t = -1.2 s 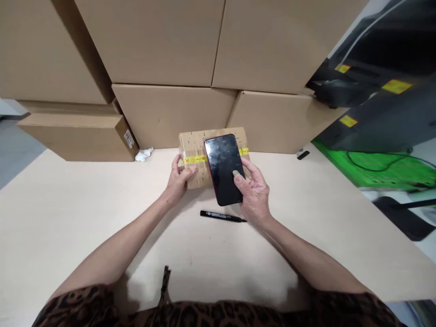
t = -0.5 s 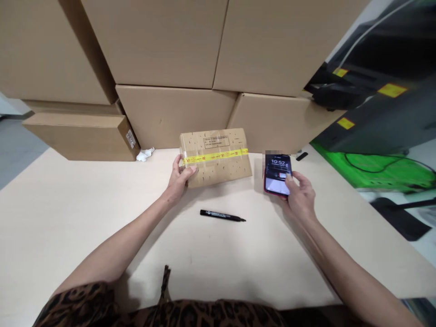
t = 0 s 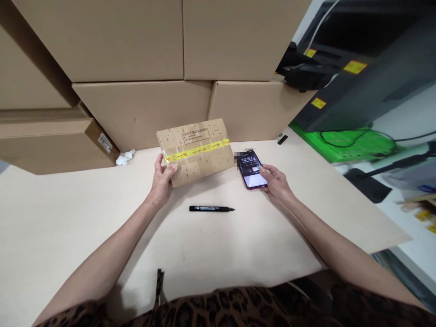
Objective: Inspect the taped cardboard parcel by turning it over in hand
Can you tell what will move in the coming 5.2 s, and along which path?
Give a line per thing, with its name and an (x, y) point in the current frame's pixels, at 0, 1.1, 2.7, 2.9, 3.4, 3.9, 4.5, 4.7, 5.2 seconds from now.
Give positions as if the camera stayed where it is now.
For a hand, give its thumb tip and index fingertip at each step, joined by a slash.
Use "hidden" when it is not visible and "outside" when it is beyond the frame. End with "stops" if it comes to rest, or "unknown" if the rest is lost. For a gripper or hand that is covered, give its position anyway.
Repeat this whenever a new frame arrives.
small cardboard parcel with yellow tape: (196, 151) (194, 145) (184, 144) (182, 144) (167, 118) (183, 125) (172, 142) (183, 144) (173, 157)
black smartphone in a red case: (252, 170) (246, 171) (258, 186) stops
left hand: (178, 164)/(165, 150) (170, 160)/(168, 151) (66, 122)/(133, 128) (76, 119)/(134, 131) (107, 141)/(107, 138) (126, 142)/(132, 131) (110, 130)/(130, 131) (125, 143)/(146, 140) (105, 142)/(134, 137)
right hand: (254, 166)/(260, 167) (242, 166)/(242, 160) (199, 163)/(222, 103) (207, 155)/(220, 129) (226, 124)/(210, 113) (212, 147)/(212, 112) (198, 165)/(217, 112) (202, 182)/(228, 110) (217, 130)/(201, 126)

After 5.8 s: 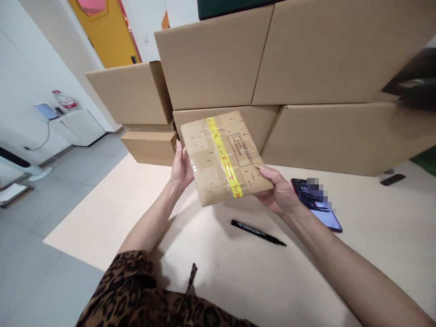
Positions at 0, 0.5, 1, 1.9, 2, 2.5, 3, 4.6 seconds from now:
small cardboard parcel with yellow tape: (223, 157) (235, 143) (248, 158) (249, 148) (250, 152) (246, 147) (257, 134) (259, 150)
left hand: (181, 136)/(202, 139) (211, 160)/(212, 154) (214, 164)/(219, 149) (212, 162)/(213, 143) (212, 162)/(213, 143) (198, 149)/(197, 147) (197, 153)/(199, 141) (217, 161)/(208, 149)
right hand: (255, 164)/(247, 164) (257, 168)/(259, 148) (270, 159)/(273, 149) (286, 154)/(285, 138) (279, 158)/(278, 140) (283, 158)/(282, 136) (313, 137)/(306, 113) (292, 136)/(292, 135)

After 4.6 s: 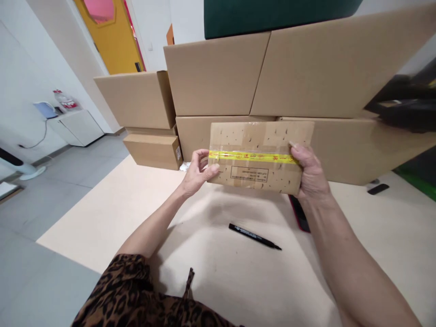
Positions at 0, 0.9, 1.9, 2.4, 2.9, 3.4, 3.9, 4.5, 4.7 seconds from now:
small cardboard parcel with yellow tape: (258, 157) (255, 159) (249, 162) (251, 160) (252, 160) (250, 161) stops
right hand: (287, 145)/(288, 145) (284, 148)/(293, 141) (276, 151)/(282, 146) (280, 149)/(283, 145) (281, 149)/(289, 150) (279, 150)/(282, 147) stops

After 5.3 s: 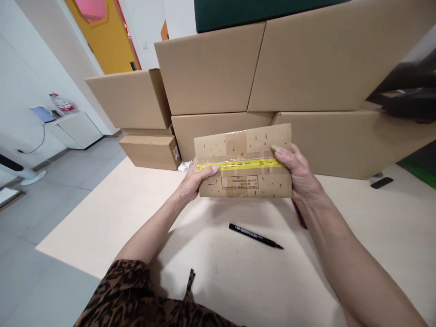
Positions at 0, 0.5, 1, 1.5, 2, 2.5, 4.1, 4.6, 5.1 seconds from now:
small cardboard parcel with yellow tape: (244, 163) (243, 163) (247, 160) (244, 161) (246, 160) (245, 161) (239, 166) (238, 174) (250, 167)
left hand: (221, 167)/(214, 153) (221, 167)/(218, 160) (216, 166)/(215, 154) (218, 163)/(209, 153) (214, 164)/(214, 153) (218, 163)/(210, 154) (216, 173)/(201, 140) (229, 193)/(207, 142) (234, 199)/(209, 142)

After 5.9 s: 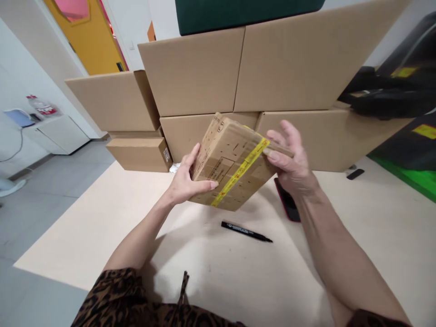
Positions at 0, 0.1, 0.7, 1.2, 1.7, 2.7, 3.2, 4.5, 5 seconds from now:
small cardboard parcel with yellow tape: (235, 163) (228, 160) (253, 154) (237, 153) (228, 156) (236, 151) (240, 156) (244, 151) (235, 161)
left hand: (215, 185)/(202, 143) (215, 190)/(200, 141) (214, 200)/(185, 132) (213, 192)/(187, 140) (211, 186)/(208, 165) (198, 180)/(188, 136) (205, 192)/(188, 137) (210, 192)/(205, 149) (208, 173)/(210, 151)
right hand: (261, 158)/(273, 119) (256, 173)/(266, 124) (270, 189)/(303, 101) (259, 177)/(275, 113) (265, 140)/(259, 140) (267, 167)/(262, 134) (257, 182)/(260, 128) (263, 178)/(261, 125) (256, 159)/(253, 132)

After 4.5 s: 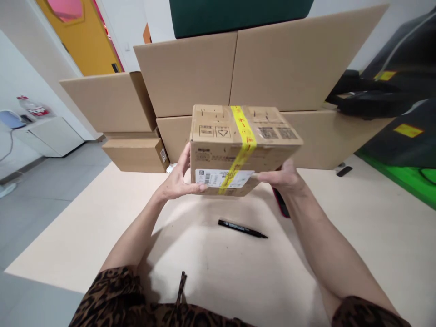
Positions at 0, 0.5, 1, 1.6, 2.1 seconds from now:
small cardboard parcel with yellow tape: (238, 150) (230, 160) (240, 148) (224, 139) (221, 152)
left hand: (206, 190)/(202, 148) (204, 172)/(206, 150) (194, 165)/(199, 147) (199, 162)/(187, 144) (189, 158)/(185, 144)
right hand: (256, 175)/(254, 125) (250, 158)/(247, 132) (263, 139)/(252, 137) (247, 151)/(252, 140) (252, 153)/(249, 132)

